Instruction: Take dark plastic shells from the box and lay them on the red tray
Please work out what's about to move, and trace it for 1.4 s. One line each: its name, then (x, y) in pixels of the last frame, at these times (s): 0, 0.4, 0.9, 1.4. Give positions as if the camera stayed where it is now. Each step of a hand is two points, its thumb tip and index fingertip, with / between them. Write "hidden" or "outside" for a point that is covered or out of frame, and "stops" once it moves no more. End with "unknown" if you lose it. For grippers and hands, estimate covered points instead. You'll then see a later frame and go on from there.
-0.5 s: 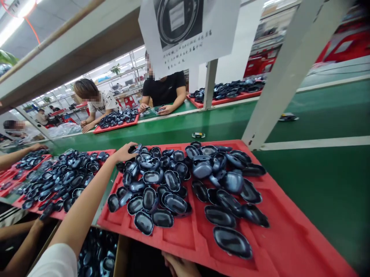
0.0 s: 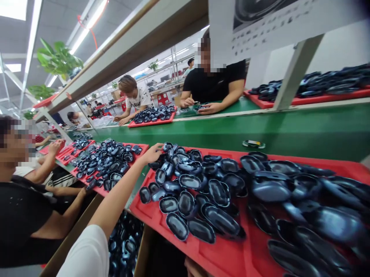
left hand: (160, 153)/(166, 145) (157, 153)/(163, 146) (149, 169)/(152, 159) (105, 204)/(102, 202)

